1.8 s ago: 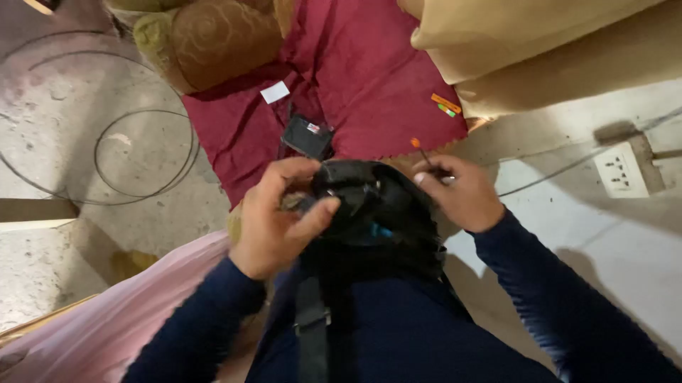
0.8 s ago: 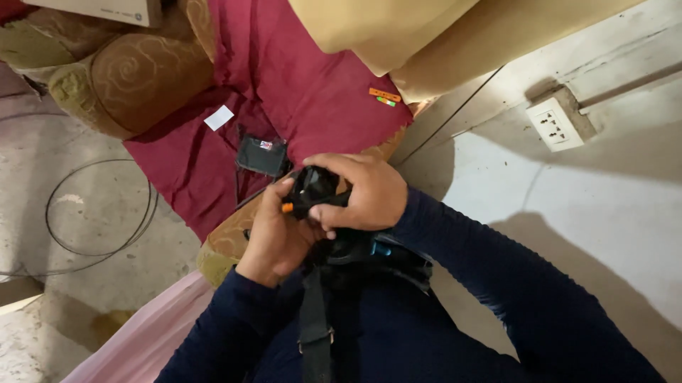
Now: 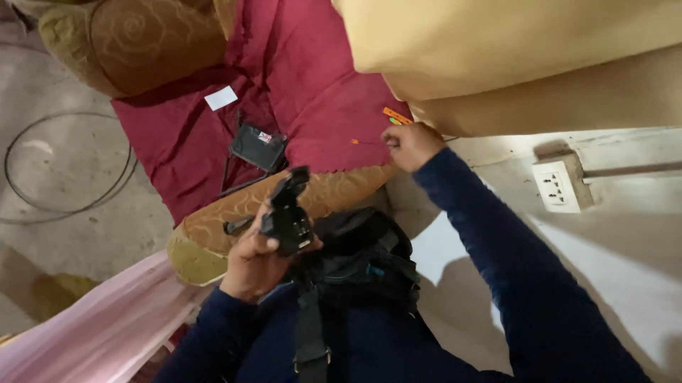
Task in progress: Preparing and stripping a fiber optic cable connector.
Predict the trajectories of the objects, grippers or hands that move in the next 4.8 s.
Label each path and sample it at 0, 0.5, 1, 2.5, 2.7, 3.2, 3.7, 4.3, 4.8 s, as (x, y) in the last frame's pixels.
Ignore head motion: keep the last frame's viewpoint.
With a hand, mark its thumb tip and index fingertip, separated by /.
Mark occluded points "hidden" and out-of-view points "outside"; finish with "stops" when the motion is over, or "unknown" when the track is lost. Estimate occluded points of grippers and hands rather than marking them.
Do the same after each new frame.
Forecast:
black fiber cleaver: (288, 221) (238, 239) (235, 250) (326, 264) (309, 310) (304, 254) (362, 230) (374, 228) (369, 227)
orange fiber length guide: (396, 116) (377, 115) hidden (292, 251) (295, 309) (289, 252) (337, 222) (380, 216) (377, 219)
black fiber cable with orange tip: (365, 143) (362, 120) (362, 114) (378, 184) (321, 201) (340, 142) (384, 157) (385, 197) (384, 210)
left hand: (271, 244)/(290, 192) (228, 262)/(242, 209) (203, 235)/(226, 227) (302, 221)/(329, 215) (304, 258)/(327, 260) (281, 227)/(290, 178) (328, 196)/(346, 172) (366, 199)/(376, 192) (364, 192)/(374, 186)
right hand: (390, 146)/(384, 139) (380, 128)/(376, 124) (378, 121)/(373, 116) (391, 199)/(372, 201) (353, 208)/(324, 185) (336, 179)/(322, 164) (376, 196)/(374, 193) (379, 207)/(392, 204) (384, 218)/(394, 217)

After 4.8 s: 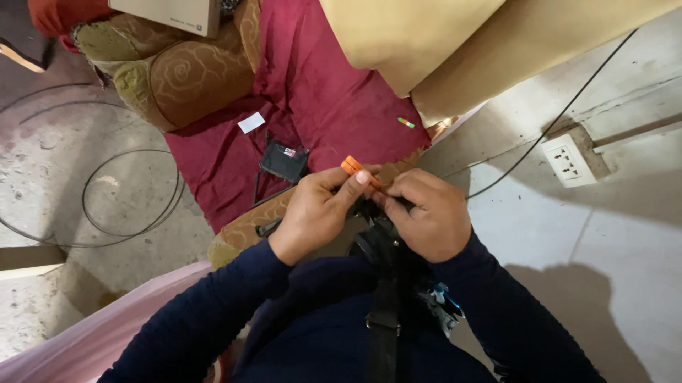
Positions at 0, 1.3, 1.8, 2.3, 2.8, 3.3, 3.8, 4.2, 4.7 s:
black fiber cleaver: (373, 210) (495, 239) (545, 223) (577, 229) (604, 236) (584, 224) (600, 210) (594, 202) (586, 190)
orange fiber length guide: (360, 173) (453, 157) (519, 227) (556, 227) (605, 236) (535, 208) (541, 195) (541, 180) (539, 160)
black fiber cable with orange tip: (384, 190) hidden hidden (495, 154) (536, 166) (491, 185) (492, 171) (498, 158) (505, 140)
left hand: (364, 176)/(375, 174) (459, 152)/(464, 156) (518, 230)/(508, 227) (561, 237)/(596, 185) (607, 257)/(666, 185) (554, 226)/(556, 198) (551, 210)/(549, 193) (553, 194)/(547, 175) (558, 175)/(552, 162)
right hand: (384, 198)/(392, 195) (475, 245)/(495, 225) (522, 245)/(565, 217) (538, 247)/(604, 217) (575, 241)/(620, 222) (566, 231)/(590, 215) (576, 222)/(624, 201) outside/(635, 187) (620, 214)/(623, 167)

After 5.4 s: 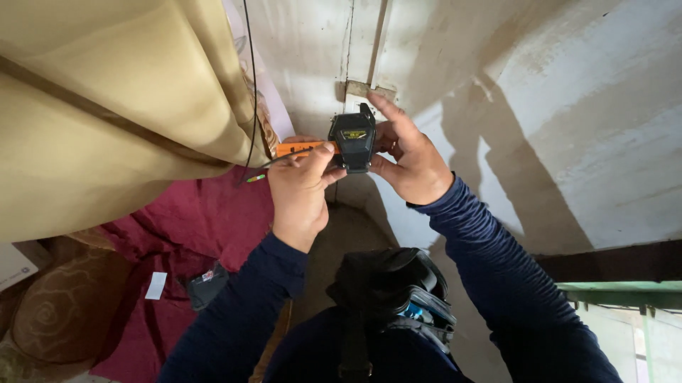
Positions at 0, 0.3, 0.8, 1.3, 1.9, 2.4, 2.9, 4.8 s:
black fiber cleaver: (353, 140) (350, 138) (347, 132) (341, 130) (339, 132) (380, 151) (346, 200) hidden
orange fiber length guide: (307, 149) (312, 147) (309, 145) (306, 145) (301, 147) (323, 156) (252, 266) (207, 252)
black fiber cable with orange tip: (271, 163) (271, 158) (268, 156) (262, 161) (258, 163) (273, 159) (234, 240) hidden
left hand: (326, 146)/(318, 142) (328, 145)/(325, 142) (322, 143)/(317, 137) (323, 145)/(312, 140) (315, 145)/(306, 137) (329, 159)/(329, 152) (258, 270)/(261, 260) (210, 258)/(209, 235)
right hand: (364, 169)/(368, 100) (351, 179)/(361, 106) (407, 118)/(374, 120) (381, 169)/(369, 141) (375, 149)/(368, 117) (419, 118)/(362, 133) (346, 184)/(340, 187) unknown

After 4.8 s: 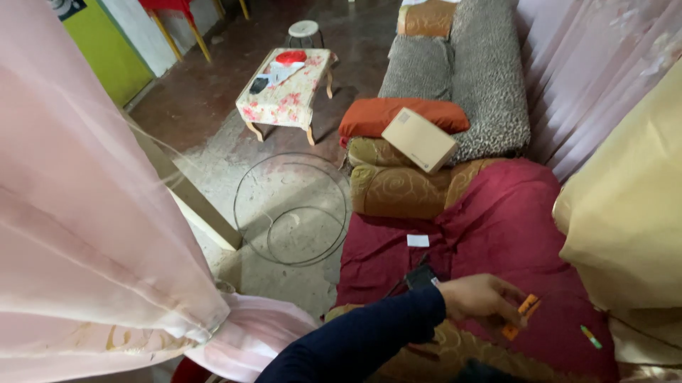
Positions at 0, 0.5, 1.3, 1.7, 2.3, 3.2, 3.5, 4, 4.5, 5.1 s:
orange fiber length guide: (520, 317) (515, 296) (541, 354) outside outside (563, 366) (567, 341) (562, 333) (531, 306) (616, 379)
black fiber cable with orange tip: hidden hidden (595, 331) outside outside (590, 373) (590, 357) (577, 349) (633, 362) outside
left hand: (524, 326)/(533, 315) (514, 301)/(521, 288) (542, 361)/(556, 349) outside (559, 378)/(601, 382) (578, 350)/(596, 373) (563, 345)/(575, 332) (554, 333)/(570, 332) (525, 299)/(541, 302) (617, 375)/(624, 378)

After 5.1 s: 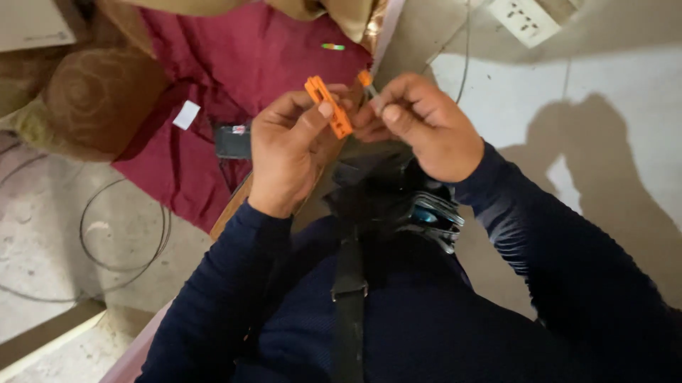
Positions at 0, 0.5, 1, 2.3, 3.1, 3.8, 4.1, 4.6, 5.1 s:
black fiber cable with orange tip: (371, 90) (477, 82) (444, 102) (429, 67) (398, 58) (275, 124) (249, 144) (244, 163) (245, 154)
green and white fiber connector: (334, 47) (334, 47) (334, 47) (334, 47) (340, 61) (239, 133) (232, 159) (239, 171) (237, 173)
left hand: (324, 104)/(332, 98) (419, 189)/(433, 182) (389, 179)/(378, 175) (315, 56)/(312, 47) (337, 64)/(329, 61) (221, 154)/(221, 137) (211, 183)/(220, 166) (213, 198)/(227, 183) (208, 201)/(223, 186)
right hand: (389, 107)/(380, 109) (486, 96)/(479, 103) (456, 111)/(453, 116) (442, 72)/(437, 76) (407, 64)/(404, 52) (285, 128)/(269, 110) (259, 149)/(243, 132) (260, 168)/(236, 149) (251, 153)/(239, 146)

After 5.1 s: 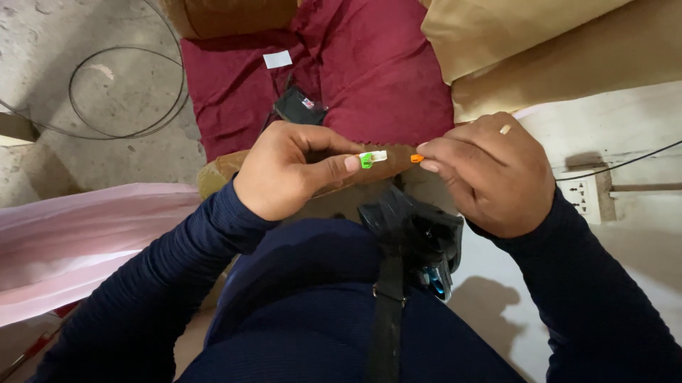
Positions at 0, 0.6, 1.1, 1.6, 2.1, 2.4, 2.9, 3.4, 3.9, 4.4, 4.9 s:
black fiber cable with orange tip: (421, 159) (416, 155) (406, 157) (405, 157) (404, 158) (404, 158) (406, 160) (406, 161) (416, 160) stops
left hand: (355, 162)/(361, 160) (358, 163)/(362, 159) (357, 164)/(364, 159) (359, 164)/(364, 162) (361, 165)/(364, 162) (361, 165)/(364, 165) (362, 166)/(366, 163) (363, 168)/(367, 165) (366, 169)/(365, 161) stops
right hand: (423, 161)/(427, 151) (419, 161)/(424, 152) (413, 162)/(414, 152) (408, 161)/(415, 152) (409, 161)/(414, 152) (409, 161)/(414, 153) (411, 164)/(417, 154) stops

